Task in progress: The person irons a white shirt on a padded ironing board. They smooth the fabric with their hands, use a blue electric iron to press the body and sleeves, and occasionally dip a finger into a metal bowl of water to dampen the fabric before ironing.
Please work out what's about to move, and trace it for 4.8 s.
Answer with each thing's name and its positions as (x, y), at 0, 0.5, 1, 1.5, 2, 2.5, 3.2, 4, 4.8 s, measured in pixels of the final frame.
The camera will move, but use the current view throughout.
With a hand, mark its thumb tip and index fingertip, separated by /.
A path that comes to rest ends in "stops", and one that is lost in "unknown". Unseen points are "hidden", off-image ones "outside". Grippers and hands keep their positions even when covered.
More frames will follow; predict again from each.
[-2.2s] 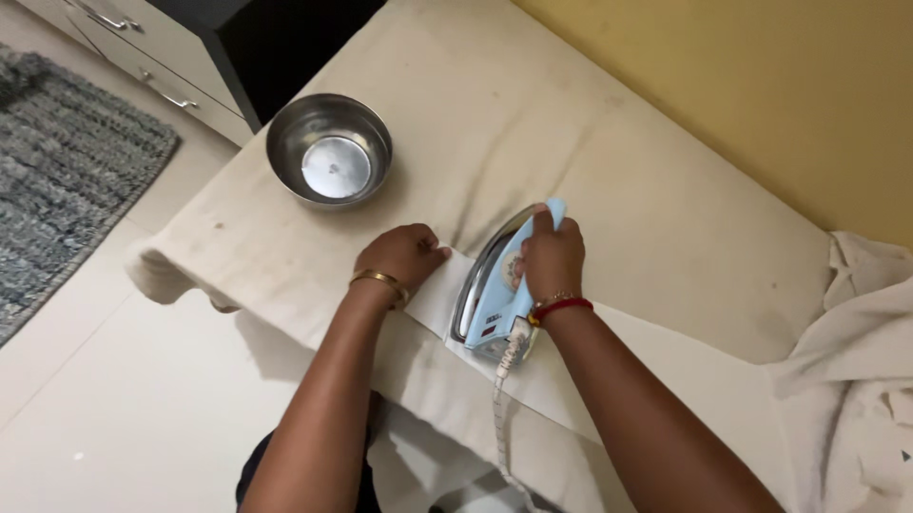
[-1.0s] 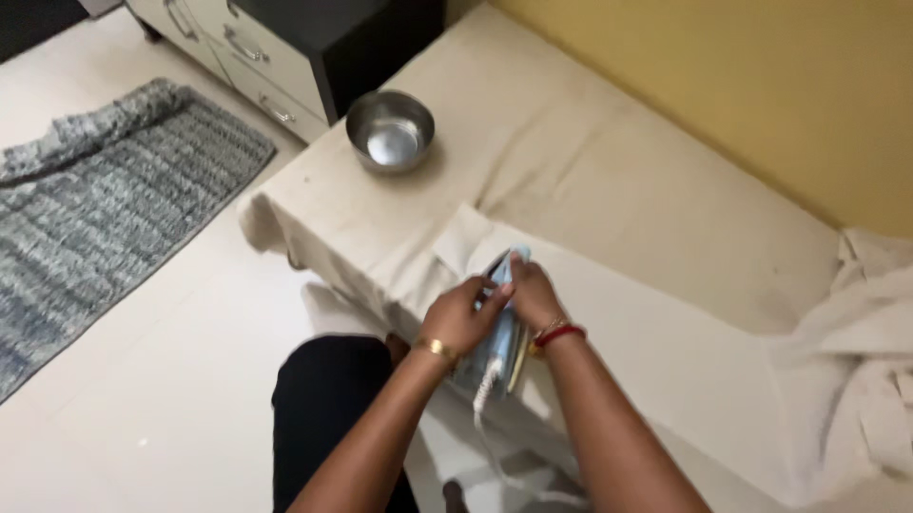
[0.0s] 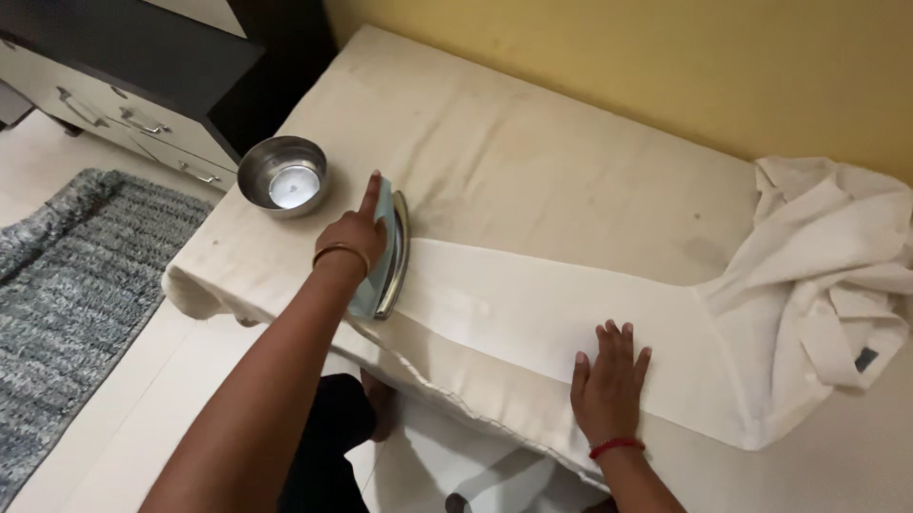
light blue electric iron: (381, 254) (379, 278) (402, 308) (567, 334) (556, 332) (483, 321) (496, 333) (722, 404) outside
left hand: (383, 225)/(372, 173) (379, 250)/(373, 195) (407, 288)/(390, 229) (583, 322)/(575, 313) (360, 283)/(338, 286) (358, 291)/(344, 292) (363, 290)/(352, 294) (367, 284)/(357, 284) (497, 344)/(481, 297)
right hand: (582, 356)/(601, 330) (583, 355)/(603, 329) (581, 353)/(596, 329) (578, 340)/(579, 326) (539, 297)/(554, 301) (461, 300)/(486, 299) (475, 300)/(497, 299) (741, 355)/(761, 378) outside

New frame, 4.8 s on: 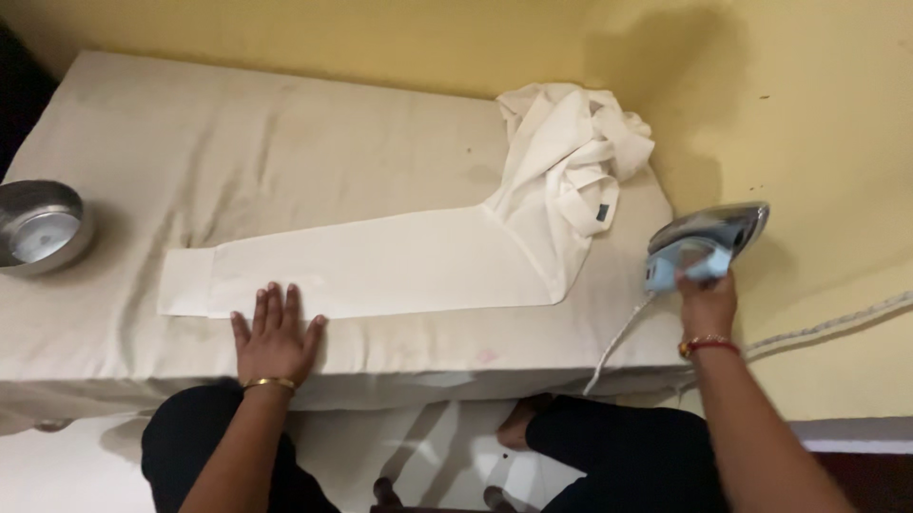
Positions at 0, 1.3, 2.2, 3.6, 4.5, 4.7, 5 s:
light blue electric iron: (699, 248) (664, 276) stops
white long-sleeved shirt: (506, 235) (496, 240) (571, 21) (462, 201) (465, 205) (474, 198) (469, 184)
left hand: (322, 318)/(291, 285) (232, 253)/(247, 221) outside (197, 296)/(173, 298) (435, 253)/(426, 219) (434, 249)/(426, 214) (452, 241)/(441, 207)
right hand: (678, 272)/(693, 263) (506, 235)/(495, 222) (689, 37)/(687, 36) (509, 174)/(498, 163) (480, 137)/(474, 113) (498, 119)/(500, 95) (540, 173)/(557, 160)

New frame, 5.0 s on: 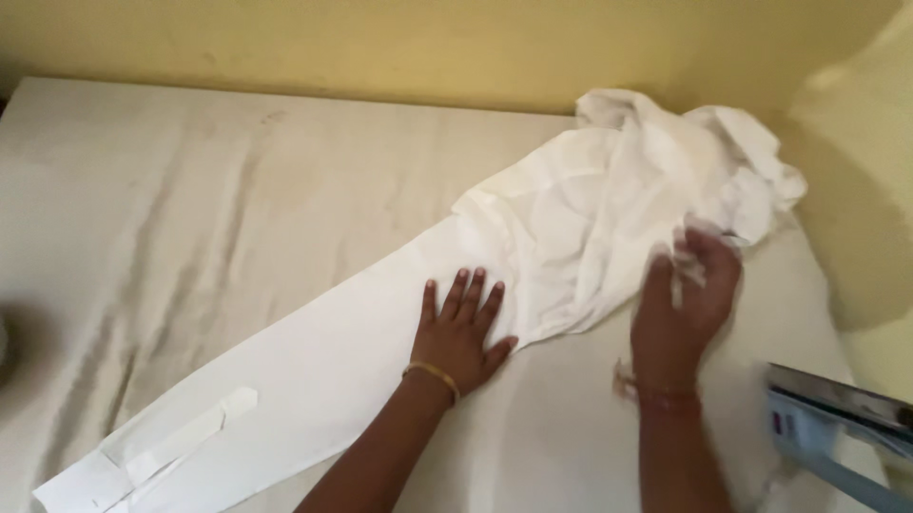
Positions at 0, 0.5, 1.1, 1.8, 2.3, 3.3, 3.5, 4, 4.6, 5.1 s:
light blue electric iron: (842, 425) outside (484, 343) (452, 320) (457, 339) (503, 268) (477, 284) (372, 390) (386, 428) (278, 505)
white long-sleeved shirt: (521, 256) (521, 256) (521, 256) (568, 244) (560, 242) (590, 250) (561, 251) (515, 286) (460, 330) (391, 392)
left hand: (510, 337)/(495, 282) (391, 377)/(359, 332) (310, 269)/(305, 257) (546, 174)/(533, 170) (550, 179)/(539, 164) (184, 479)/(150, 450) (152, 475)/(130, 483) (119, 480)/(103, 493) outside outside
right hand: (656, 262)/(687, 242) (896, 488)/outside (485, 305)/(493, 268) (455, 273)/(481, 242) (459, 304)/(484, 259) (495, 219)/(510, 187) (465, 236)/(472, 207) (336, 350)/(350, 303) (359, 454)/(357, 408) outside/(271, 502)

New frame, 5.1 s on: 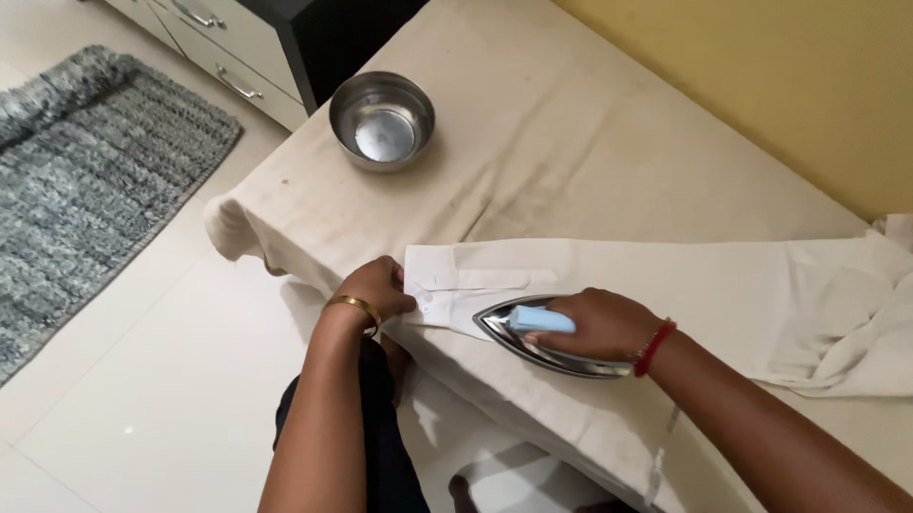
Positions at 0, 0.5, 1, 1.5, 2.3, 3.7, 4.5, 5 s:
light blue electric iron: (549, 333) (551, 346) (553, 337) (518, 337) (661, 359) (492, 340) (500, 341) (668, 319)
left hand: (412, 305)/(401, 284) (407, 308)/(397, 283) (408, 307)/(398, 284) (412, 315)/(398, 288) (412, 319)/(401, 293) (415, 317)/(402, 292) (417, 318)/(405, 292) (431, 282)/(407, 290)
right hand: (525, 342)/(536, 329) (529, 355)/(555, 344) (535, 347)/(556, 335) (502, 350)/(533, 343) (756, 334)/(771, 342) (487, 370)/(519, 351) (491, 369)/(525, 353) (666, 326)/(695, 323)

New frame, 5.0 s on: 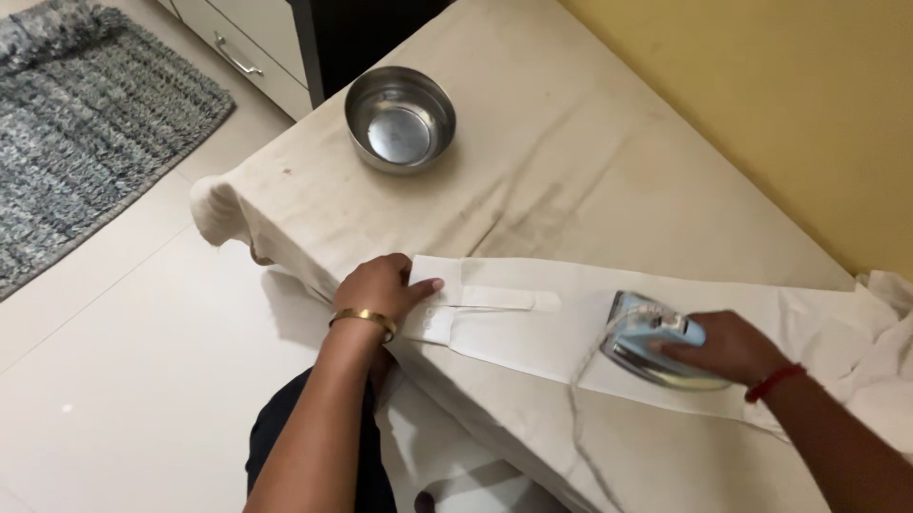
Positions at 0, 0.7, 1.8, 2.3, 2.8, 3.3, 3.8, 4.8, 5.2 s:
light blue electric iron: (659, 342) (524, 258) (509, 261) (632, 313) (569, 310) (515, 280) (541, 271) (566, 360) (705, 433)
left hand: (435, 285)/(407, 290) (415, 281)/(409, 285) (410, 280)/(408, 278) (408, 280)/(406, 278) (416, 276)/(406, 278) (416, 276)/(406, 277) (425, 273)/(404, 277) (420, 310)/(400, 304) (421, 293)/(397, 290)
right hand: (658, 349)/(682, 348) (517, 270)/(529, 252) (500, 268)/(524, 253) (633, 323)/(655, 315) (573, 324)/(590, 305) (506, 293)/(534, 277) (529, 269)/(557, 266) (561, 379)/(577, 361) (702, 441)/(716, 434)

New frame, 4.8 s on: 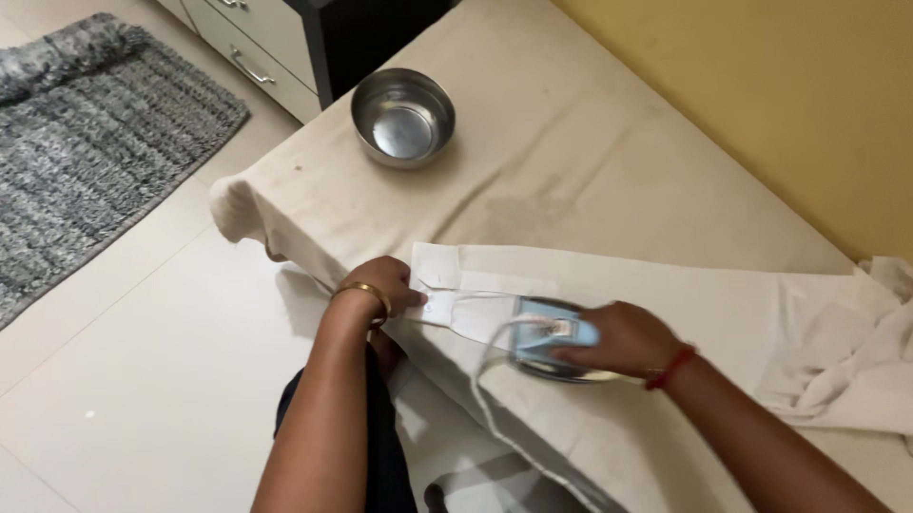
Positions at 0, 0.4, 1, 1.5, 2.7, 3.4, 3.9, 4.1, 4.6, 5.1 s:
light blue electric iron: (562, 339) (708, 412) outside outside outside stops
white long-sleeved shirt: (749, 339) (749, 339) (749, 339) (749, 339) (749, 339) (758, 315) (738, 384) (739, 384) (765, 412) (699, 414)
left hand: (423, 299)/(405, 295) (423, 283)/(401, 282) (566, 328)/(566, 301) (586, 355)/(575, 305) (582, 354)/(581, 313) (651, 353)/(653, 351) (678, 486)/(672, 478) (727, 390)/(727, 342) outside/(767, 502) (674, 383)/(674, 350)
right hand: (558, 357)/(574, 342) (699, 417)/(713, 413) outside outside outside outside (797, 480)/(801, 469) (765, 462)/(766, 452) (805, 428)/(840, 431) outside

